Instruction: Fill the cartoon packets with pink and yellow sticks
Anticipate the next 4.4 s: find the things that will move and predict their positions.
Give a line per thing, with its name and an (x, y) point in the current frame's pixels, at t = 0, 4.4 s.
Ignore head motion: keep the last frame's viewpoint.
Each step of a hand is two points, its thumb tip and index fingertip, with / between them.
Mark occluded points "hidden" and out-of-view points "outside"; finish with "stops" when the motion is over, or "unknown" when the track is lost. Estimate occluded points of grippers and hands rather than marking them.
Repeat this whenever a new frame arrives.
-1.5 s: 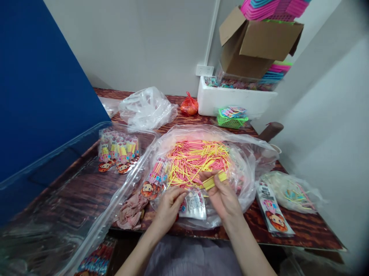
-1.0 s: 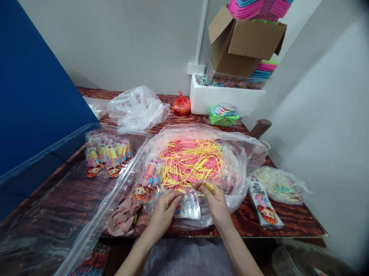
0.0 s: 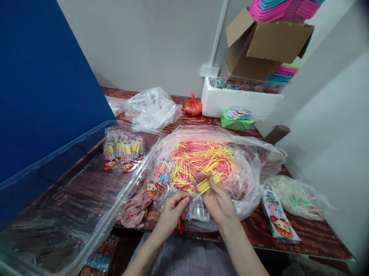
left hand: (189, 199)/(192, 201) (321, 257)/(306, 258)
right hand: (213, 176)/(207, 176) outside

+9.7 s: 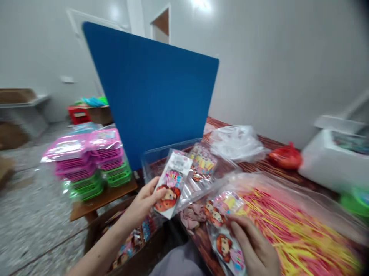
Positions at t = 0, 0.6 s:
stack of empty cartoon girl packets: (172, 183) (202, 217)
left hand: (166, 189)/(169, 181) (199, 218)/(200, 204)

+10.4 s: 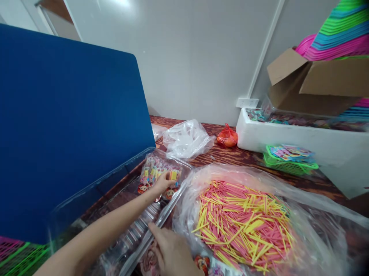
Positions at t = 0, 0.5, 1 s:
left hand: (177, 182)/(175, 176) (173, 184)/(169, 169) (166, 192)/(175, 187)

